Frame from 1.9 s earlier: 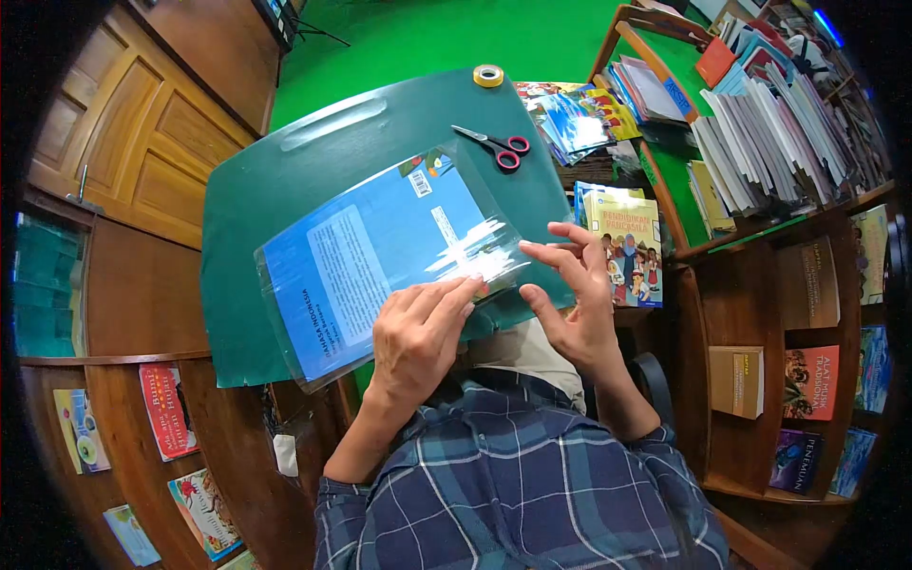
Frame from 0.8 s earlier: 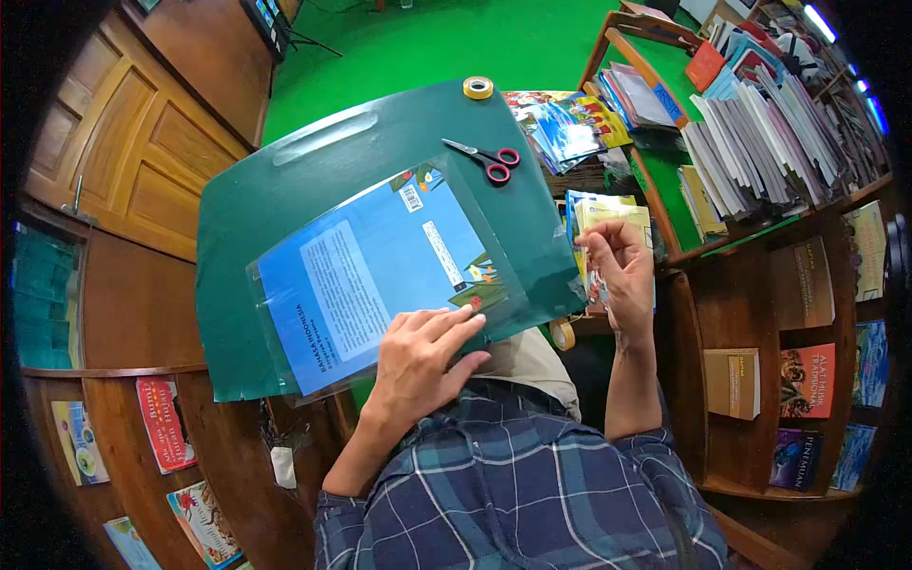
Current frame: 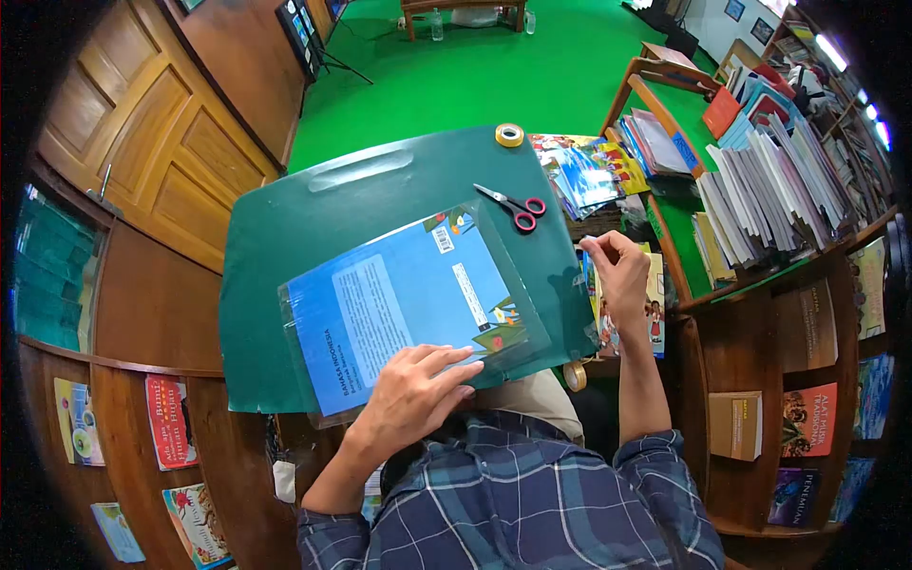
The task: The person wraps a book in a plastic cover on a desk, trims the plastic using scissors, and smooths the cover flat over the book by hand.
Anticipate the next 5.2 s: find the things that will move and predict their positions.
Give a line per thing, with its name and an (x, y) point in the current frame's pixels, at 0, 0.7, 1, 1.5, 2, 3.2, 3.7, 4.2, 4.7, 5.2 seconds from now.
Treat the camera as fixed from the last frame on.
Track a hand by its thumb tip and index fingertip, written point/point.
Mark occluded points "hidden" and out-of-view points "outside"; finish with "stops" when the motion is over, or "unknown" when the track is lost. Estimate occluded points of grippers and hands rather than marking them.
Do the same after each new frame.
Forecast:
left hand: (465, 388)/(476, 366) (449, 285)/(455, 263) (350, 305)/(341, 283) (313, 330)/(290, 312) (303, 359)/(283, 354) (309, 383)/(299, 374) (302, 395)/(294, 384) (294, 397)/(278, 377) (280, 398)/(268, 366) (315, 382)/(291, 361)
right hand: (587, 249)/(595, 253) (558, 214)/(574, 215) (559, 221)/(566, 219) (528, 223)/(530, 214) (511, 278)/(509, 266) (524, 323)/(526, 296) (527, 330)/(529, 302) (528, 331)/(526, 299) (543, 307)/(524, 280) (538, 283)/(503, 276)

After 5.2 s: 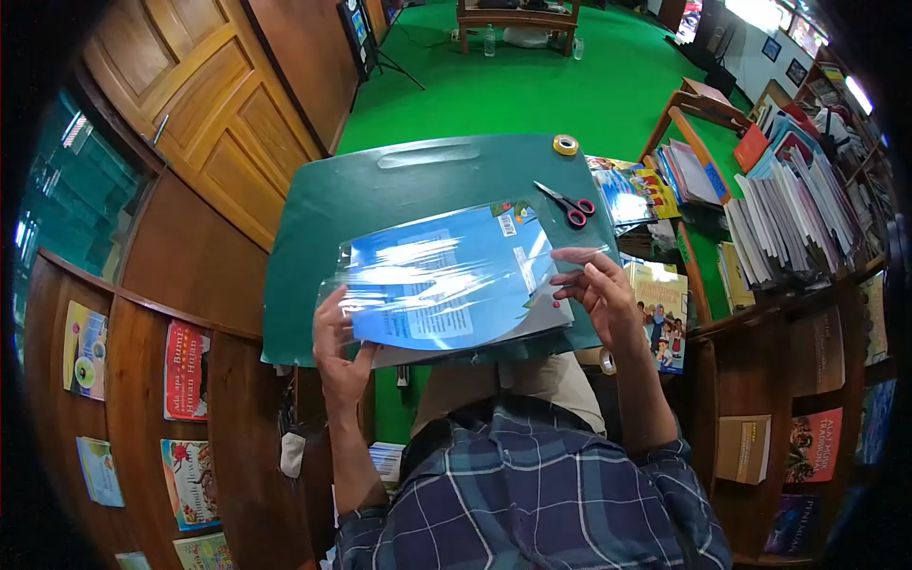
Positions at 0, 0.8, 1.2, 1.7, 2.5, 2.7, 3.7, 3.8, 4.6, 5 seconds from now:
blue book in clear plastic cover: (453, 281) (453, 278) (450, 254) (439, 224) (449, 229) (451, 231) (457, 255) (456, 256) (458, 267) (469, 260)
left hand: (371, 333)/(354, 307) (352, 297)/(343, 289) (328, 235)/(322, 220) (314, 203)/(290, 184) (342, 209)/(337, 196) (336, 219)/(331, 206) (338, 241)/(334, 229) (337, 245)/(333, 233) (337, 247)/(316, 235) (424, 292)/(424, 267)
right hand: (595, 258)/(564, 252) (608, 236)/(579, 239) (591, 183)/(559, 189) (555, 146)/(535, 143) (601, 183)/(610, 197) (601, 199)/(609, 206) (611, 236)/(615, 228) (608, 240)/(612, 230) (612, 256)/(616, 250) (639, 276)/(645, 256)

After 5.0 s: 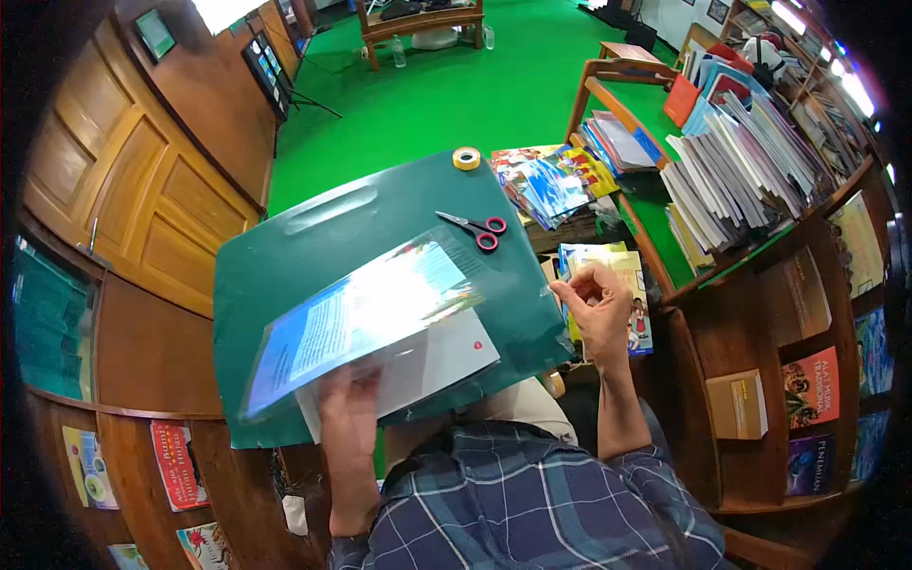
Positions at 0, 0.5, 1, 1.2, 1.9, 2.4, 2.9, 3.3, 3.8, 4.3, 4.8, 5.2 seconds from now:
blue book in clear plastic cover: (373, 325) (387, 332) (388, 331) (387, 331) (386, 333) (383, 336) (374, 341) (368, 334) (364, 325) (347, 288) (352, 287) (352, 293)
left hand: (335, 371)/(333, 343) (418, 364)/(433, 342) (431, 367)/(431, 340) (432, 368)/(429, 337) (438, 371)/(425, 337) (457, 383)/(442, 332) (422, 365)/(423, 330) (430, 364)/(426, 326) (391, 320)/(398, 290) (336, 286)/(333, 259) (232, 311)/(191, 302) (271, 315)/(262, 293)
right hand: (563, 294)/(566, 270) (574, 312)/(572, 302) (566, 312)/(559, 306) (577, 307)/(574, 292) (622, 372)/(594, 347) (562, 539)/(540, 486) (499, 255)/(487, 243) (454, 252)/(452, 257) (439, 233)/(440, 223) (421, 211)/(427, 213) (420, 209)/(425, 212) (425, 213)/(433, 216)

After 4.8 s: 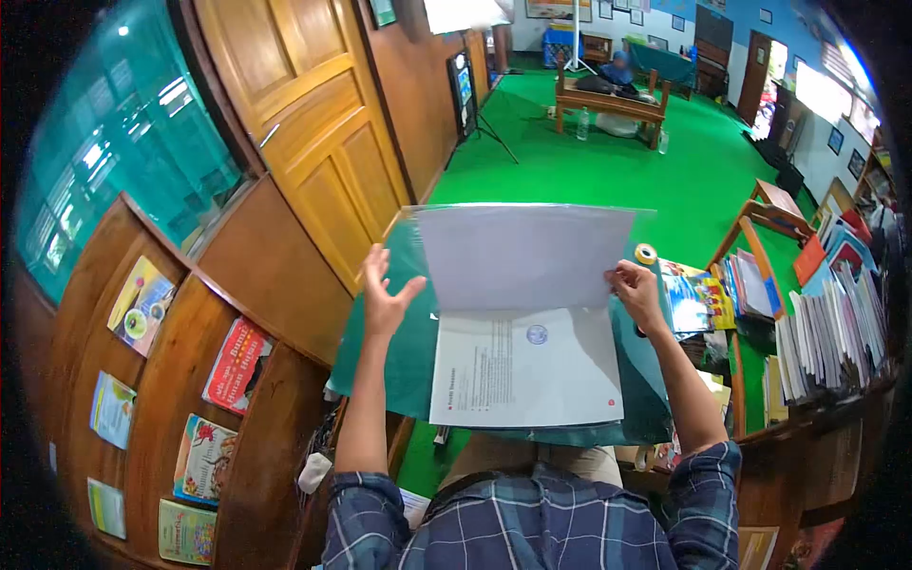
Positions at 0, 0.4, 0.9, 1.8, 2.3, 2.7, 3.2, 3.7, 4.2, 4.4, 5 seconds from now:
blue book in clear plastic cover: (524, 313) (525, 318) (524, 352) (529, 367) stops
left hand: (416, 277)/(375, 247) (440, 300)/(441, 278) (424, 317)/(430, 307) (432, 315)/(437, 322) (433, 317)/(435, 321) (434, 319)/(436, 324) (435, 320)/(437, 326) (432, 319)/(435, 324) (432, 328)/(435, 328) (431, 326)/(435, 325) (428, 345)/(427, 332)
right hand: (608, 278)/(611, 283) (611, 284)/(615, 289) (626, 311)/(617, 304) (622, 313)/(619, 318) (615, 315)/(615, 316) (616, 316)/(615, 318) (612, 316)/(612, 325) (610, 321)/(610, 324) (614, 321)/(611, 320) (614, 323)/(611, 321) (623, 341)/(619, 330)

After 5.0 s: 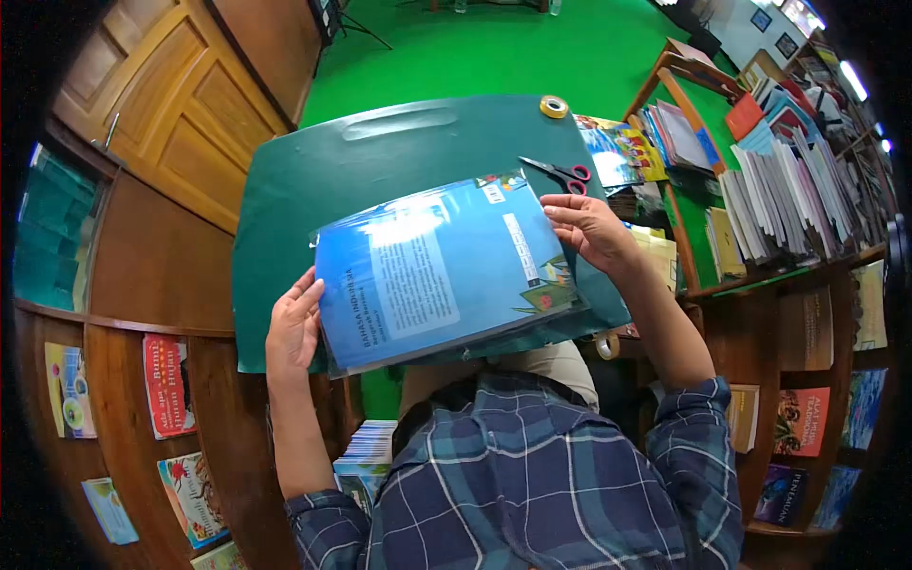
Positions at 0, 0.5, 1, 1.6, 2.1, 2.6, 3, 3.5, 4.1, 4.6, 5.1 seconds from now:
blue book in clear plastic cover: (439, 268) (439, 271) (433, 269) (418, 262) (433, 263) (438, 268) (436, 261) (448, 262) (461, 251) stops
left hand: (315, 283)/(313, 266) (307, 296)/(311, 272) (296, 334)/(300, 274) (321, 344)/(288, 281) (337, 339)/(316, 311) (338, 352)/(327, 325) (312, 324)/(298, 292) (363, 278)/(356, 239) (513, 187)/(524, 167) (513, 190)/(527, 164) (513, 189)/(525, 147)
right hand: (548, 214)/(541, 201) (565, 235)/(557, 208) (576, 249)/(571, 209) (581, 241)/(581, 205) (610, 260)/(596, 224) (591, 286)/(584, 242) (586, 228)/(572, 209) (563, 236)/(551, 220) (559, 222)/(546, 213) (563, 194)/(558, 179) (535, 173)/(529, 162)

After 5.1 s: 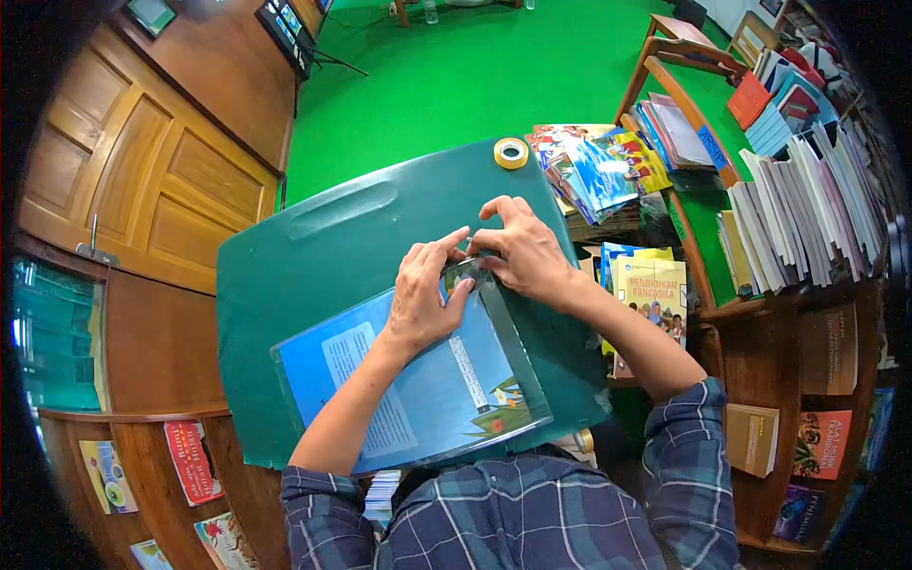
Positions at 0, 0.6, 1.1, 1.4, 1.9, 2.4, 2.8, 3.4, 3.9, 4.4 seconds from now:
scissors with pink and black handles: (515, 248) (512, 243) (520, 250) (520, 252) (522, 244) (515, 239) (515, 239) (521, 218) (531, 233) (535, 233)
left hand: (462, 283)/(467, 232) (462, 282)/(470, 247) (462, 283)/(471, 252) (462, 283)/(470, 249) (462, 284)/(468, 249) (460, 279)/(459, 252) (459, 282)/(458, 265) (459, 287)/(461, 264) (486, 320)/(510, 303) (490, 320)/(504, 308)
right hand: (490, 253)/(480, 242) (506, 250)/(501, 238) (535, 260)/(528, 240) (542, 263)/(534, 244) (549, 259)/(539, 240) (529, 285)/(531, 272) (538, 294)/(538, 267) (544, 241)/(537, 219) (565, 239)/(544, 216) (568, 241)/(540, 212)

